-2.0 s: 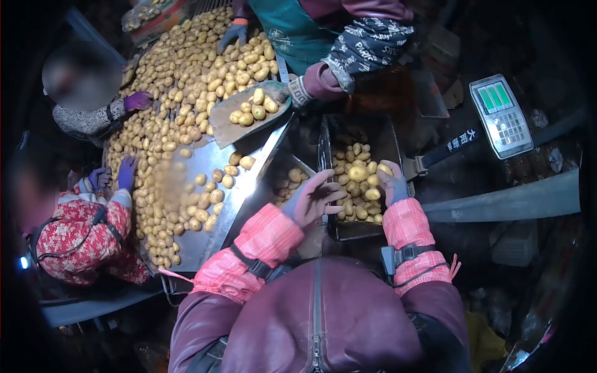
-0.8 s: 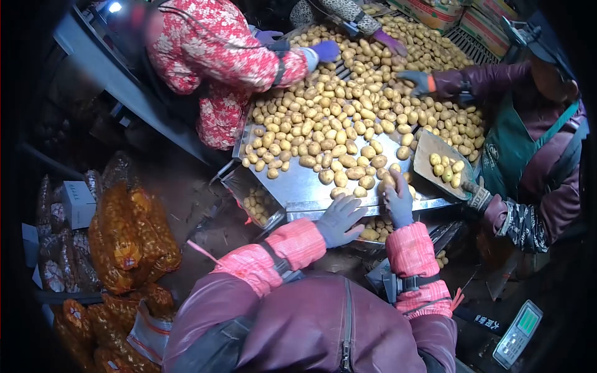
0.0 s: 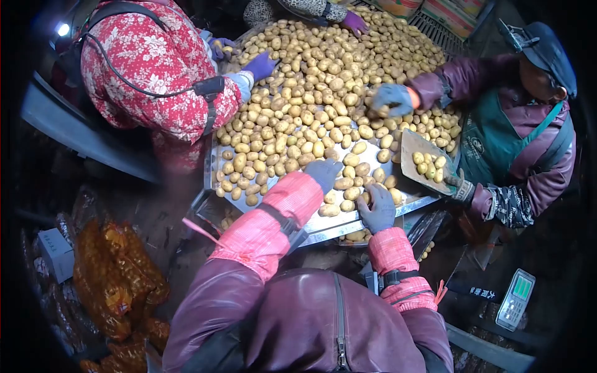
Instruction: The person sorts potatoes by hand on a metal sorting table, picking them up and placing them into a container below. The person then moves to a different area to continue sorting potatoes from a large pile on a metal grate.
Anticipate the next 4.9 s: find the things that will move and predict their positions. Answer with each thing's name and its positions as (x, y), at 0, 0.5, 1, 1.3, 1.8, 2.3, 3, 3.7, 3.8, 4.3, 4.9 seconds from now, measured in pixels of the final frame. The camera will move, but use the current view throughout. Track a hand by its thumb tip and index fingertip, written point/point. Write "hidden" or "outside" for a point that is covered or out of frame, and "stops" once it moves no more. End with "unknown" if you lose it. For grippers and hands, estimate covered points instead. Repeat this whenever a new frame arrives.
large oval potato: hidden (309, 215) (308, 219) (308, 223) (301, 222) (294, 216) (297, 216) (298, 218) (299, 219) (302, 227) (303, 224)
yellow potato: hidden hidden hidden hidden (305, 202) (288, 195) (294, 197) (293, 198) (294, 199) (298, 205) (298, 203)
yellow potato: hidden hidden hidden hidden hidden (323, 175) (308, 207) (308, 209) (308, 210) (312, 217) (312, 215)
left hand: (334, 177)/(338, 166) (312, 197)/(319, 200) (311, 202)/(317, 197) (311, 205)/(317, 199) (297, 192)/(314, 192) (279, 184)/(302, 179) (288, 186)/(308, 190) (290, 185)/(313, 182) (288, 186)/(312, 185) (294, 191)/(315, 189) (289, 189)/(318, 187)
right hand: (359, 199)/(368, 185) (344, 160)/(351, 155) (370, 157)/(374, 150) (375, 162)/(377, 155) (361, 141)/(359, 128) (324, 182)/(319, 164) (337, 123)/(330, 102) (320, 202)/(314, 186) (335, 188)/(331, 178) (309, 161)/(311, 146) (331, 150)/(329, 151)

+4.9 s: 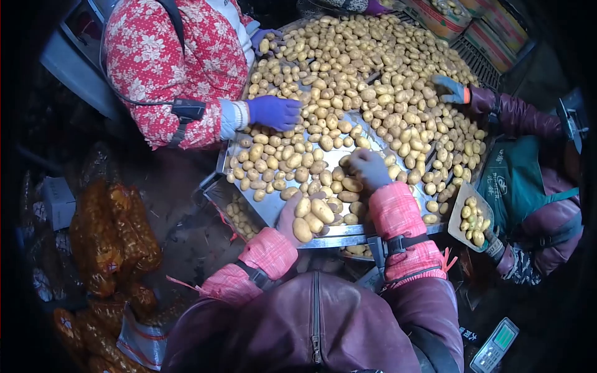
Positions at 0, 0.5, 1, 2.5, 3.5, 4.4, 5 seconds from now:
large oval potato: (302, 230) (302, 229) (302, 231) (306, 231) (310, 244) (413, 313) hidden
yellow potato: (302, 207) (304, 206) (309, 208) (312, 209) (318, 222) hidden hidden
yellow potato: (314, 223) (315, 223) (318, 225) (320, 226) (325, 240) hidden hidden
long yellow potato: (323, 211) (323, 211) (327, 214) (330, 216) (336, 230) hidden hidden
left hand: (296, 191)/(327, 195) (300, 189)/(328, 193) (306, 190)/(330, 195) (315, 192)/(339, 202) (315, 204)/(342, 212) (421, 297)/(416, 296) (321, 293)/(319, 288)
right hand: (348, 160)/(347, 161) (365, 171)/(358, 161) (387, 251)/(391, 243) (375, 188)/(374, 181) (417, 221)/(419, 206) (420, 306)/(416, 300) (388, 270)/(388, 260)

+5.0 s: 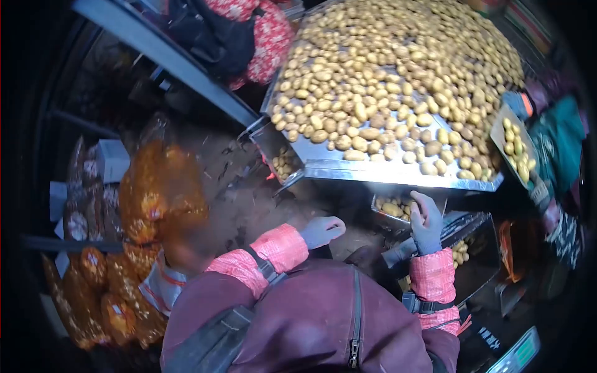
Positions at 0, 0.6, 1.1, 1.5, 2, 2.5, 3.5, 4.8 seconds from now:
left hand: (343, 231)/(343, 228) (291, 190)/(286, 185) (292, 189)/(288, 185) (292, 193)/(289, 182) (275, 196)/(274, 175) stops
right hand: (413, 207)/(413, 196) (331, 149)/(335, 138) (387, 131)/(391, 112) (319, 114)/(332, 95) (309, 118)/(324, 96) (278, 139)/(285, 117) (320, 152)/(329, 114) (276, 125)/(279, 108)

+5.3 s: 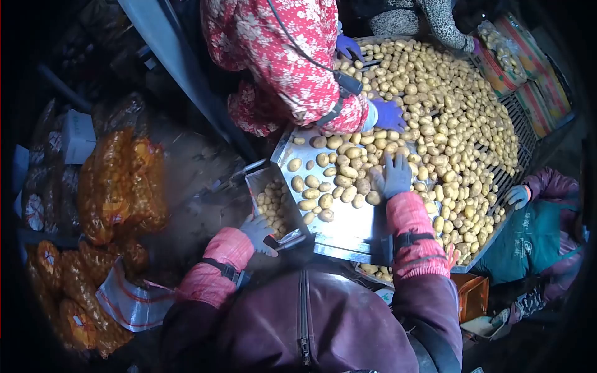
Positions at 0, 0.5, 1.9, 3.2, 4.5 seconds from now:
left hand: (274, 256)/(271, 230) (274, 257)/(270, 232) (273, 257)/(269, 233) (310, 239)/(305, 232) (347, 261)/(353, 242)
right hand: (372, 170)/(388, 152) (329, 189)/(340, 164) (283, 200)/(286, 172) (411, 219)/(428, 202) (449, 259)/(442, 248)

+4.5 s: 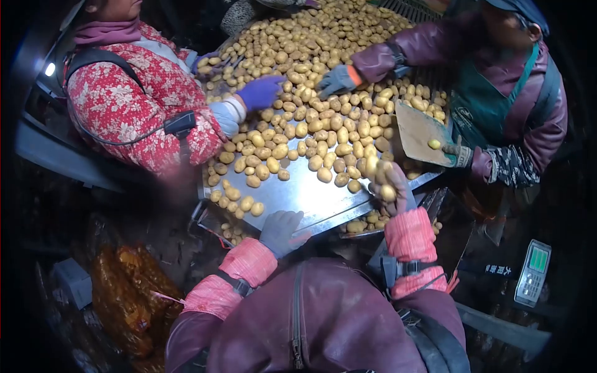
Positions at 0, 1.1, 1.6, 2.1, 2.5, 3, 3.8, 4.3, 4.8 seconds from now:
flat metal bar: hidden hidden hidden hidden hidden hidden hidden (295, 225) (274, 201)
left hand: (307, 234)/(301, 215) (308, 237)/(302, 217) (309, 237)/(302, 218) (312, 238)/(304, 218) (309, 232)/(301, 212) (308, 231)/(300, 212) (302, 231)/(296, 214) (280, 221)/(278, 216) (244, 180)/(228, 167)
right hand: (392, 170)/(381, 165) (373, 142)/(380, 134) (381, 228)/(386, 222) (348, 183)/(352, 174) (336, 171)/(343, 159) (374, 190)/(376, 186) (324, 219)/(322, 211) (306, 223)/(303, 209) (287, 208)/(297, 197)

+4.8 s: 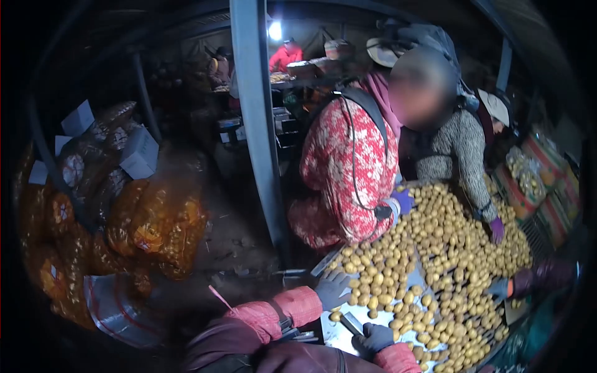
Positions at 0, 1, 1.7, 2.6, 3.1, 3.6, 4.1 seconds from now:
flat metal bar: (353, 325) (353, 316) (352, 318) (334, 306) (336, 312) (326, 293) (326, 293)
left hand: (351, 296)/(349, 278) (330, 299)/(326, 297) (342, 329)/(345, 320) (289, 302)/(290, 293) (303, 330)/(309, 322) (344, 342)/(338, 337) (353, 352)/(353, 345)
right hand: (356, 337)/(366, 336) (351, 326)/(362, 323) (358, 340)/(367, 331) (347, 325)/(356, 316) (352, 345)/(356, 344) (352, 349)/(355, 347) (410, 355)/(416, 349)

